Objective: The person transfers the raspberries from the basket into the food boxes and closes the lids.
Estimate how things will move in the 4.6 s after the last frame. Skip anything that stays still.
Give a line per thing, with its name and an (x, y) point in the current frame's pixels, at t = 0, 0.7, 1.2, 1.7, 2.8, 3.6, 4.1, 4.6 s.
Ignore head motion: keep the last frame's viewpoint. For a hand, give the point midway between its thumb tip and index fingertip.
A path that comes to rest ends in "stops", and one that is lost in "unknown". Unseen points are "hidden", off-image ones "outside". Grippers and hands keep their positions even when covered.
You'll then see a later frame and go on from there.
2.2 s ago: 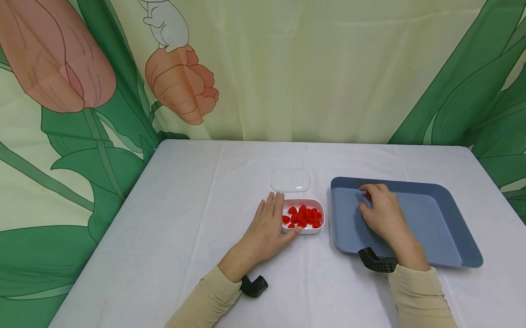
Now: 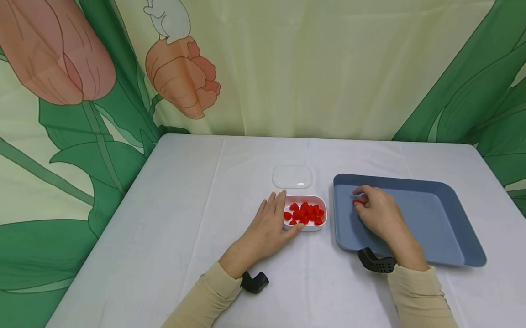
red raspberry: (359, 201) (356, 201) (353, 201) (350, 200) (347, 196) (319, 205) (317, 213) hidden
right hand: (359, 199) (356, 199) (354, 200) (352, 201) (350, 195) (322, 204) (315, 212) (317, 207)

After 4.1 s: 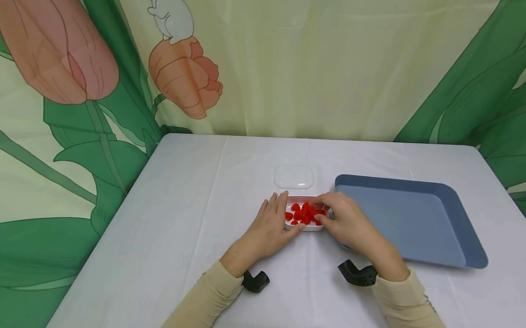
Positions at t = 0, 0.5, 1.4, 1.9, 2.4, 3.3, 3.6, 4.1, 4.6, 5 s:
left hand: (298, 210) (297, 210) (278, 178) (276, 169) (276, 169) (278, 163) (278, 162) (277, 160) stops
right hand: (316, 212) (319, 208) (324, 177) (317, 167) (312, 170) (311, 171) (311, 172) (310, 172) (313, 162) (315, 162)

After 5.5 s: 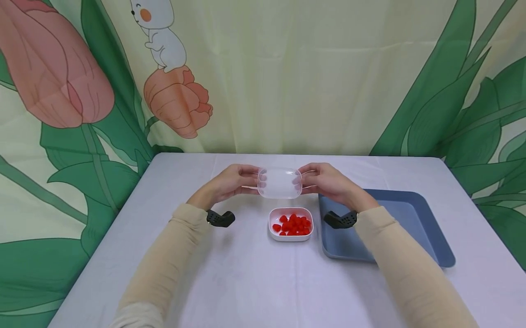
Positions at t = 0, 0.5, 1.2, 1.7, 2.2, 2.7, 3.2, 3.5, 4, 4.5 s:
clear plastic food box lid: (279, 183) (283, 190) (289, 202) (290, 210) (290, 217) (290, 221) stops
left hand: (266, 177) (270, 187) (273, 202) (273, 211) (273, 220) (275, 226) (279, 231) (283, 237) (287, 232) (285, 231)
right hand: (300, 177) (303, 186) (311, 204) (310, 215) (311, 223) (311, 231) (307, 234) (303, 233) stops

